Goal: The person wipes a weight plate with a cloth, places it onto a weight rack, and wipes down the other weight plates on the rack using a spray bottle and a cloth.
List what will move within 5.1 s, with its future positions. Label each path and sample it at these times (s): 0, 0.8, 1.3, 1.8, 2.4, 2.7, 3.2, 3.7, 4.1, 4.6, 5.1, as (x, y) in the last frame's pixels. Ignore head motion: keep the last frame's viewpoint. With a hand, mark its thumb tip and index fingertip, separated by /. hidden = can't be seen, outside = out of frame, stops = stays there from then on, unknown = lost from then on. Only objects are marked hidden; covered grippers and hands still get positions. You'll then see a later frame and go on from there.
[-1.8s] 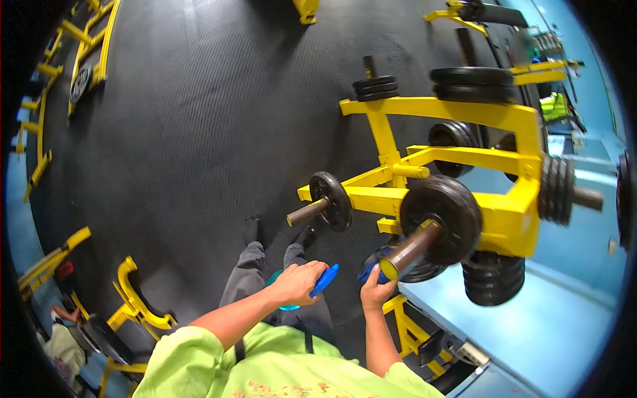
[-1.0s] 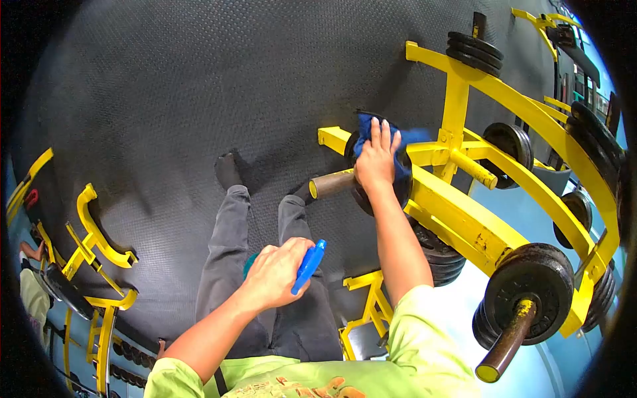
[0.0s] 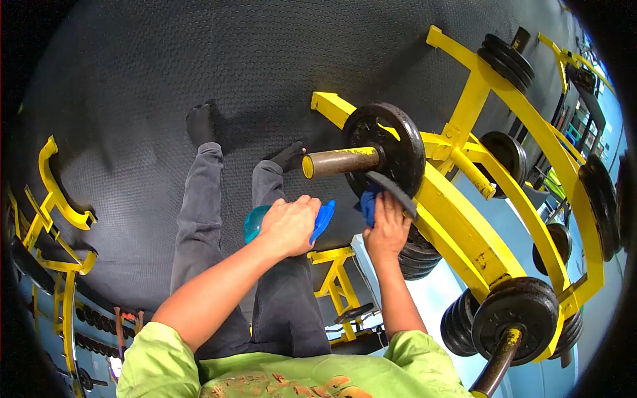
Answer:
teal spray bottle with blue trigger: (279, 224) (247, 228) (257, 226) (239, 233) (257, 235) (247, 232) (255, 237) (244, 235) (237, 235) (234, 223) (221, 195)
blue and grey cloth: (383, 197) (355, 126) (368, 164) (336, 188) (402, 191) (402, 156) (352, 199) (309, 152) (437, 145) (399, 103) (350, 115)
left hand: (307, 233)/(313, 212) (278, 232)/(281, 207) (280, 228)/(280, 207) (260, 235)/(262, 213) (273, 246)/(279, 219) (262, 244)/(269, 217) (267, 247)/(273, 223) (256, 243)/(259, 219) (252, 238)/(255, 210) (248, 217)/(248, 195) (242, 193)/(239, 168)
right hand: (370, 224)/(382, 191) (350, 149)/(344, 151) (355, 176)/(356, 164) (333, 190)/(339, 177) (401, 220)/(414, 214) (411, 186)/(426, 183) (378, 209)/(372, 191) (328, 160)/(319, 150) (431, 166)/(447, 151) (398, 108)/(398, 107) (324, 146)/(331, 137)

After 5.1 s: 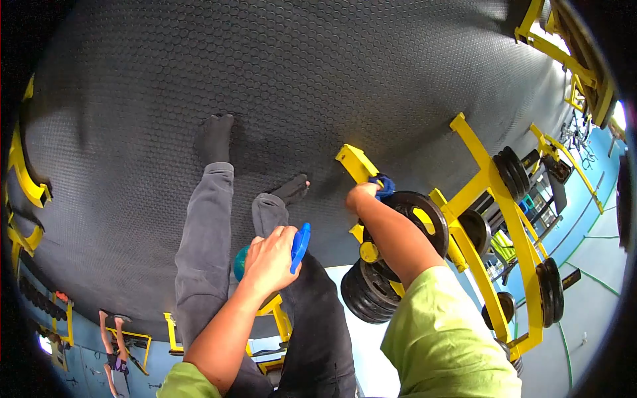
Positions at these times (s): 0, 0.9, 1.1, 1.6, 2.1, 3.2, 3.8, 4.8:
teal spray bottle with blue trigger: (267, 257) outside outside outside outside outside outside (379, 395)
blue and grey cloth: (382, 186) (382, 361) (360, 383) (312, 374) (377, 347) (399, 289) (287, 311) (331, 373)
left hand: (296, 261)/(294, 232) outside outside outside outside/(336, 390) outside/(286, 387) outside (381, 393)/(390, 389)
right hand: (350, 208)/(356, 199) (383, 367)/(380, 357) (362, 387)/(358, 378) (315, 378)/(315, 368) (375, 352)/(379, 338) (410, 284)/(407, 269) (291, 320)/(286, 301) (333, 376)/(334, 369)

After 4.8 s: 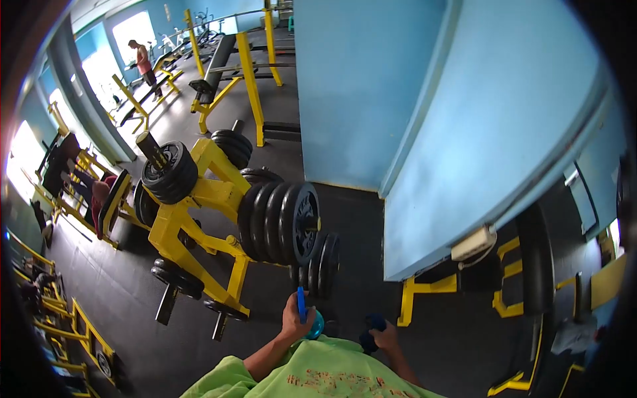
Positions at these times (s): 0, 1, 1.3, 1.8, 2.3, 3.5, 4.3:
teal spray bottle with blue trigger: (309, 316) (306, 282) (320, 262) (325, 244) (325, 251) (292, 360) (297, 347)
blue and grey cloth: (372, 331) (274, 192) (264, 202) (283, 198) (303, 178) (275, 255) hidden
left hand: (313, 310)/(306, 296) (303, 275)/(283, 275) (318, 256)/(298, 256) (323, 241)/(305, 235) (329, 248)/(309, 243) (291, 356)/(263, 349) (296, 340)/(276, 333)
right hand: (372, 331)/(378, 322) (266, 207)/(259, 189) (273, 210)/(251, 200) (281, 192)/(267, 190) (301, 180)/(291, 191) (278, 265)/(261, 255) (323, 288)/(321, 284)

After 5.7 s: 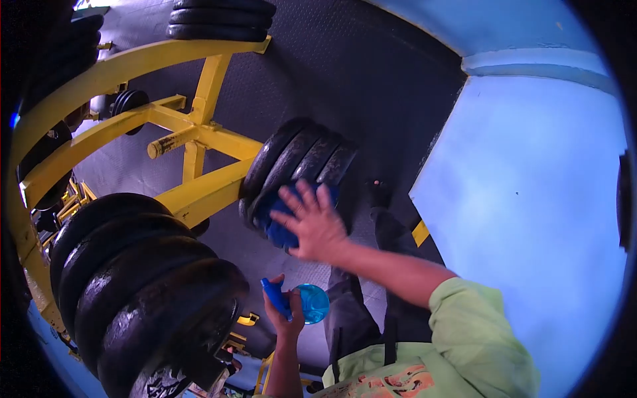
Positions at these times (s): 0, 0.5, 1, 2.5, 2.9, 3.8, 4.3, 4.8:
teal spray bottle with blue trigger: (300, 302) (327, 301) (319, 282) (338, 253) (315, 275) (320, 268) (307, 285) (289, 286)
blue and grey cloth: (289, 215) (267, 212) (294, 165) (378, 163) (351, 159) (361, 175) (324, 238) (308, 255)
left hand: (295, 291)/(279, 279) (328, 295)/(313, 279) (321, 277)/(304, 259) (342, 256)/(338, 234) (319, 274)/(318, 251) (323, 267)/(318, 250) (311, 286)/(305, 275) (288, 281)/(276, 273)
right hand: (287, 243)/(278, 207) (269, 240)/(252, 217) (292, 186)/(303, 150) (363, 161)/(359, 151) (342, 164)/(341, 147) (317, 178)/(305, 169) (280, 243)/(266, 238) (303, 259)/(292, 258)

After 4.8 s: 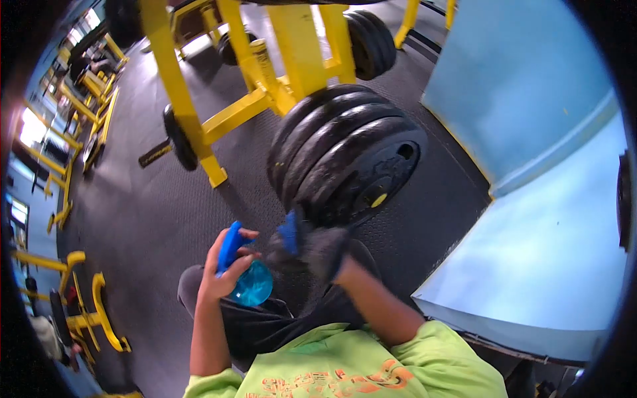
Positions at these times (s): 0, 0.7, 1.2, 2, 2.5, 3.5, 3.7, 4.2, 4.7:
teal spray bottle with blue trigger: (245, 272) (263, 270) (251, 267) (285, 278) (346, 278) (338, 288) (340, 292) (308, 306) (305, 309)
blue and grey cloth: (307, 248) (312, 158) (314, 137) (413, 160) (451, 189) (400, 192) (363, 224) (331, 232) (391, 175)
left hand: (252, 259)/(246, 231) (268, 255)/(260, 236) (258, 254)/(250, 234) (291, 272)/(291, 250) (355, 264)/(356, 249) (347, 278)/(348, 258) (348, 281)/(348, 260) (313, 297)/(311, 274) (314, 301)/(311, 275)
right hand: (295, 249)/(278, 239) (280, 190)/(274, 154) (332, 108)/(345, 95) (396, 146)/(394, 141) (461, 192)/(442, 194) (379, 196)/(385, 189) (348, 229)/(356, 221) (312, 239)/(319, 223) (347, 176)/(362, 166)

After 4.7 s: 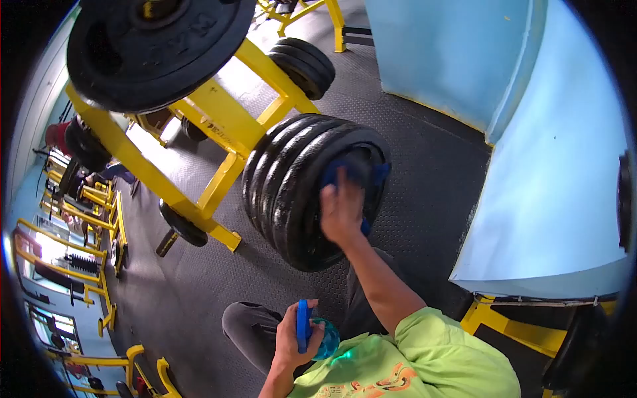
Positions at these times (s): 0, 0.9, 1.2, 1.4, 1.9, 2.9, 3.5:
teal spray bottle with blue trigger: (316, 334) (319, 328) (296, 332) (263, 319) (250, 289) hidden hidden
blue and grey cloth: (353, 184) (355, 254) (349, 281) (279, 236) (246, 191) (32, 219) hidden
left hand: (322, 325)/(311, 303) (324, 320)/(314, 297) (302, 320)/(290, 296) (268, 303)/(254, 281) (252, 276)/(242, 260) unknown
right hand: (310, 204)/(324, 188) (360, 232)/(350, 233) (343, 256)/(342, 249) (270, 246)/(271, 223) (255, 211)/(248, 196) (35, 211)/(40, 210) (36, 279)/(42, 288)

